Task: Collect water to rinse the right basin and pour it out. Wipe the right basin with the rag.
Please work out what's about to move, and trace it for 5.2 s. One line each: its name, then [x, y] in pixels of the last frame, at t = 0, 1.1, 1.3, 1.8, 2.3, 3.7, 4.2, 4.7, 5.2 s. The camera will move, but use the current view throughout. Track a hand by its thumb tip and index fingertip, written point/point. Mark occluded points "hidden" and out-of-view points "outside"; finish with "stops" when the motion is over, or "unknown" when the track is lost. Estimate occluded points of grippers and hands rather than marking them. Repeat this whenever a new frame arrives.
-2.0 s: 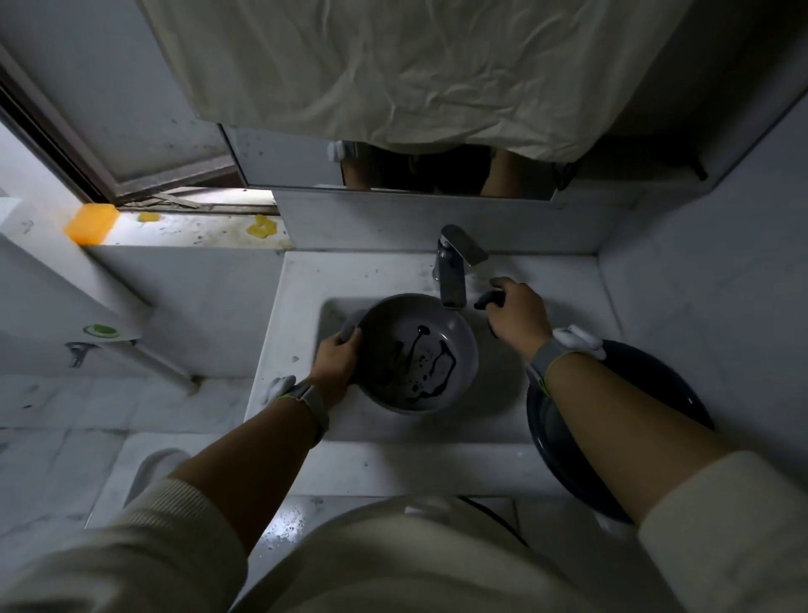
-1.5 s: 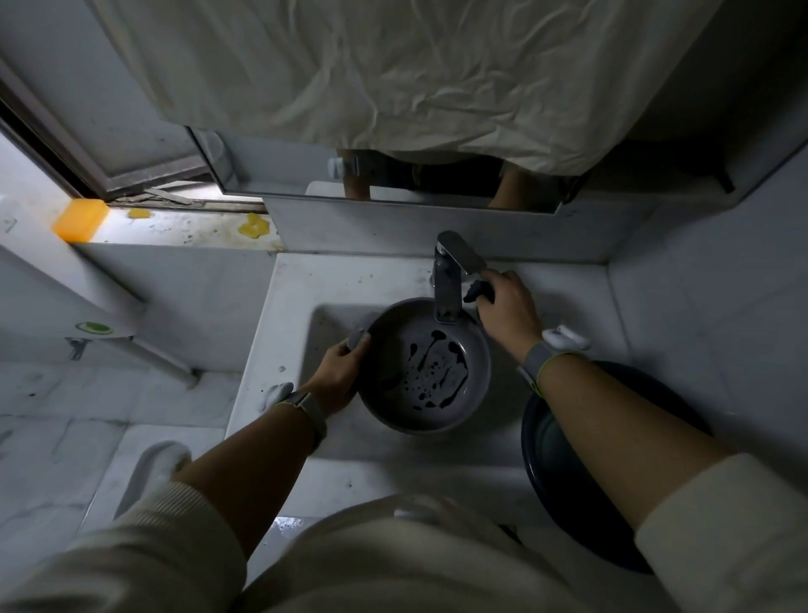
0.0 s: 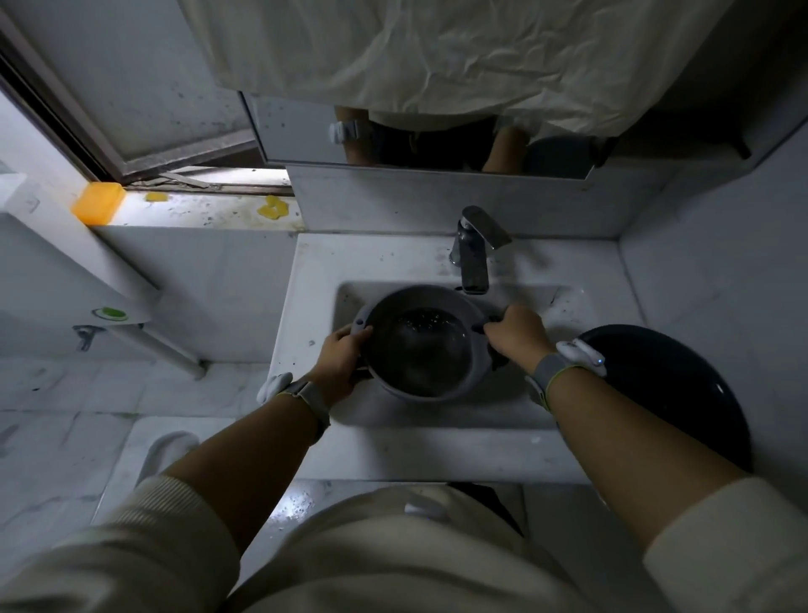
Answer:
gray plastic basin: [423, 343] [414, 346] [412, 333] [396, 334] [397, 315] [393, 283] [397, 290] [387, 296] [377, 303]
dark rag: [487, 327] [481, 314] [485, 303] [481, 318] [483, 318] [473, 303] [457, 308] [448, 310] [430, 280]
left hand: [370, 330]/[376, 325] [372, 318]/[368, 335] [364, 316]/[367, 330] [347, 321]/[347, 332] [348, 327]/[346, 326] [353, 292]/[339, 251] [352, 307]/[342, 256] [340, 331]/[331, 277] [329, 312]/[331, 295]
right hand: [487, 325]/[498, 336] [477, 317]/[474, 317] [486, 308]/[481, 306] [483, 319]/[483, 324] [485, 319]/[487, 325] [469, 312]/[477, 292] [448, 313]/[457, 296] [446, 317]/[451, 297] [430, 285]/[435, 270]

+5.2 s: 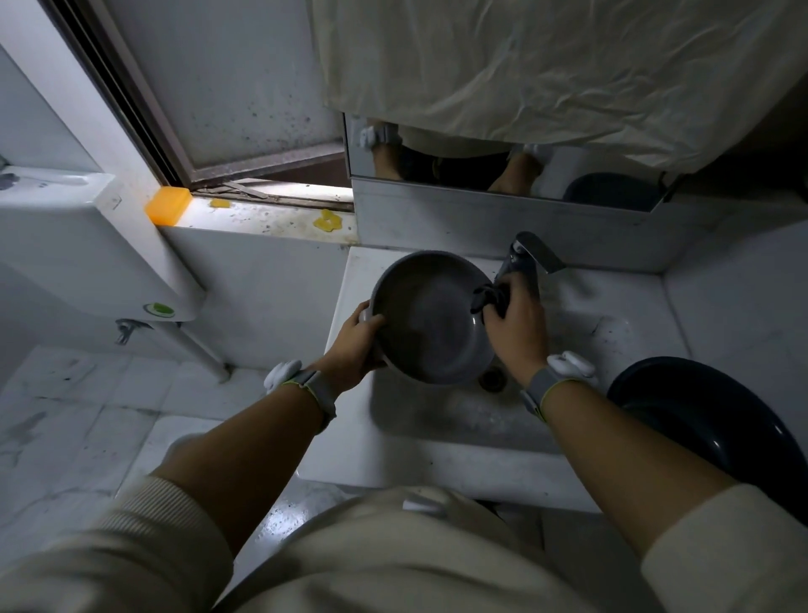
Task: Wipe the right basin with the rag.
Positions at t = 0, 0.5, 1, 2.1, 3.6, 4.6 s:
gray plastic basin: [434, 317] [452, 345] [450, 347] [446, 355] [459, 348] [546, 393]
dark rag: [490, 298] [438, 330] [401, 347] [398, 380] [401, 354] [472, 382]
left hand: [386, 322]/[387, 306] [403, 321]/[410, 324] [391, 312]/[406, 323] [389, 324]/[398, 328] [398, 318]/[410, 327] [465, 347]/[472, 356]
right hand: [490, 303]/[496, 289] [454, 346]/[448, 324] [415, 362]/[400, 341] [410, 397]/[396, 386] [414, 363]/[404, 352] [492, 382]/[479, 375]

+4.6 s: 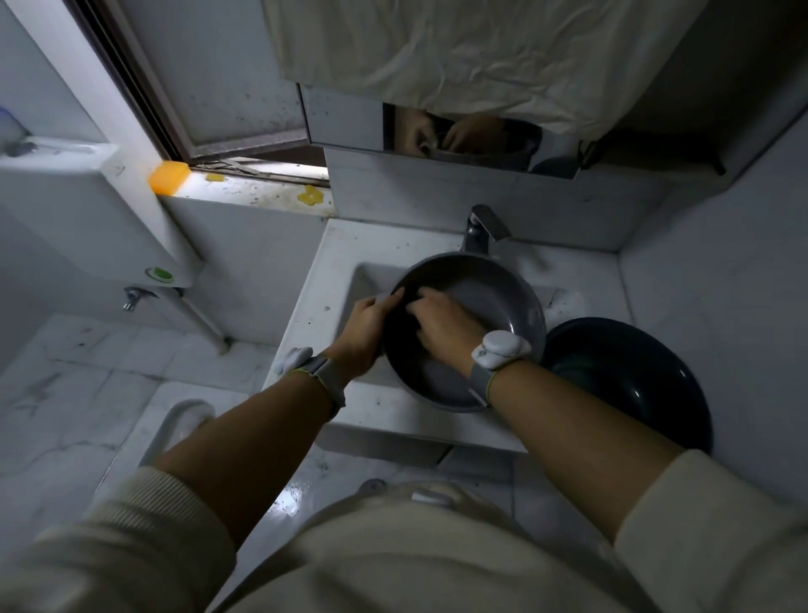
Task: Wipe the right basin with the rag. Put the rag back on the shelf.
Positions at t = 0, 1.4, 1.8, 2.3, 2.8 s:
gray plastic basin: [465, 331] [622, 396] [608, 398] stops
dark rag: [407, 324] [587, 368] [596, 359] [665, 228] [690, 130]
left hand: [403, 293]/[413, 305] [574, 331]/[576, 335] [568, 347]/[547, 321] [633, 217]/[642, 200] [650, 153]/[642, 151]
right hand: [423, 323]/[414, 319] [604, 375]/[595, 367] [601, 370]/[607, 372] [661, 231]/[671, 235] [694, 136]/[701, 128]

